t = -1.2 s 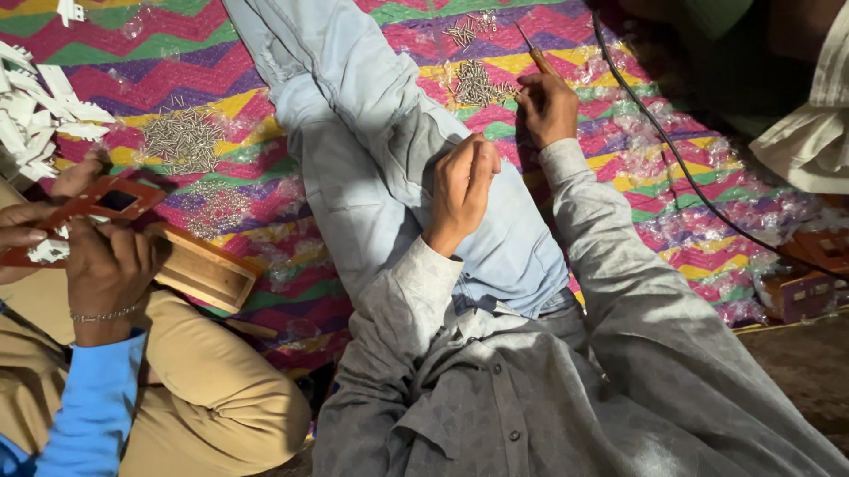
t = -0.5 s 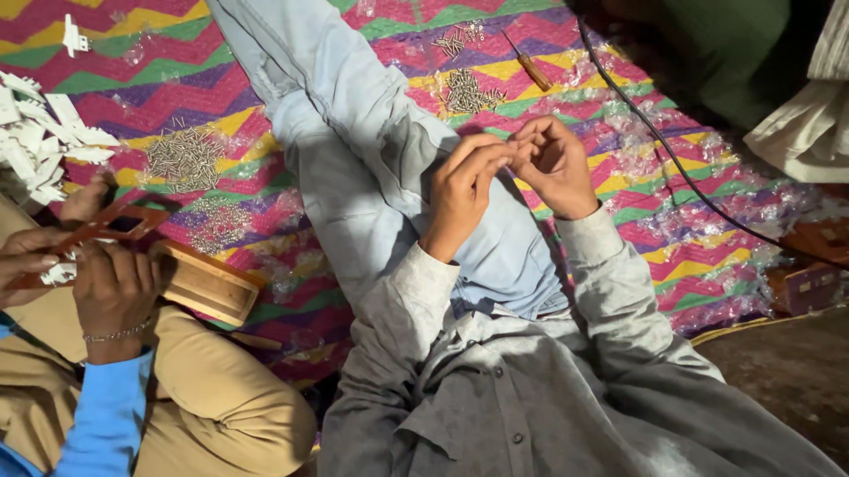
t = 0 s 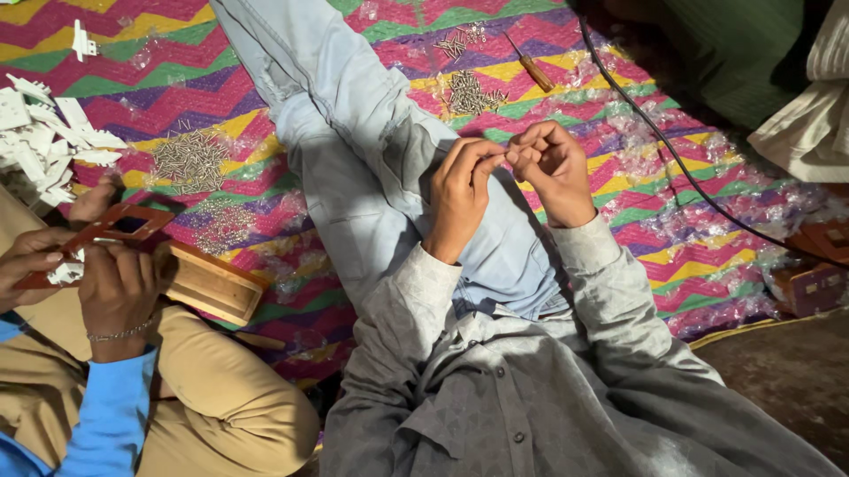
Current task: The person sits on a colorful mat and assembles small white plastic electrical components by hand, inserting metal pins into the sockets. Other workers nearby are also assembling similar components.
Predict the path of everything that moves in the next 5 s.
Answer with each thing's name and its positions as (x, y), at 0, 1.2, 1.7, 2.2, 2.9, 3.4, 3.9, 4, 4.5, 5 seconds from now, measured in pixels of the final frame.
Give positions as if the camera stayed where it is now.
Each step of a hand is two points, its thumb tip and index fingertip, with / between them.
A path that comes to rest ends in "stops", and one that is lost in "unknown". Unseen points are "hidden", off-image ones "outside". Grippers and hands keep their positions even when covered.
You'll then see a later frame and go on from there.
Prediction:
left hand: (494, 152)/(495, 149) (491, 150)/(487, 152) (489, 150)/(483, 154) (487, 153)/(478, 167) (485, 151)/(480, 173) (482, 148)/(474, 173) (478, 145)/(473, 173) (478, 145)/(474, 175) (464, 143)/(474, 179) (463, 143)/(475, 178)
right hand: (514, 155)/(524, 143) (513, 151)/(511, 143) (502, 159)/(504, 149) (495, 167)/(498, 156) (494, 169)/(499, 158) (491, 171)/(497, 159) (488, 173)/(494, 162) (487, 173)/(494, 162) (485, 66)/(493, 60) (487, 20)/(491, 12)

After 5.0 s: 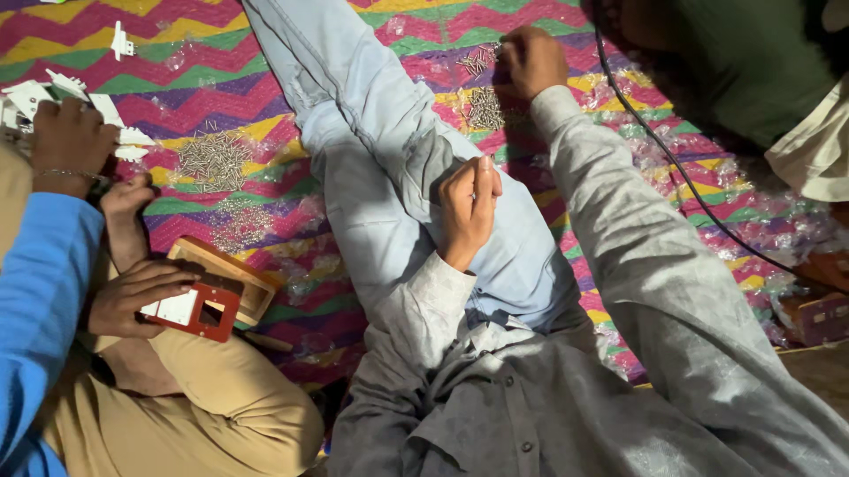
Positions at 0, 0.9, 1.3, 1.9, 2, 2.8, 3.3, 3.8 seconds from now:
small metal screw: hidden hidden hidden (535, 99) (536, 107) (520, 168) (516, 164) (513, 166)
left hand: (484, 158)/(493, 192) (484, 159)/(494, 192) (486, 159)/(494, 193) (491, 158)/(493, 180) (495, 158)/(493, 165) (510, 167)/(509, 163) (506, 163)/(502, 164) (505, 163)/(502, 164)
right hand: (507, 42)/(512, 34) (522, 126)/(526, 114) (518, 118)/(525, 116) (536, 98)/(541, 98) (536, 112)/(541, 107) (526, 164)/(526, 167) (524, 167)/(527, 153) (523, 167)/(523, 157)

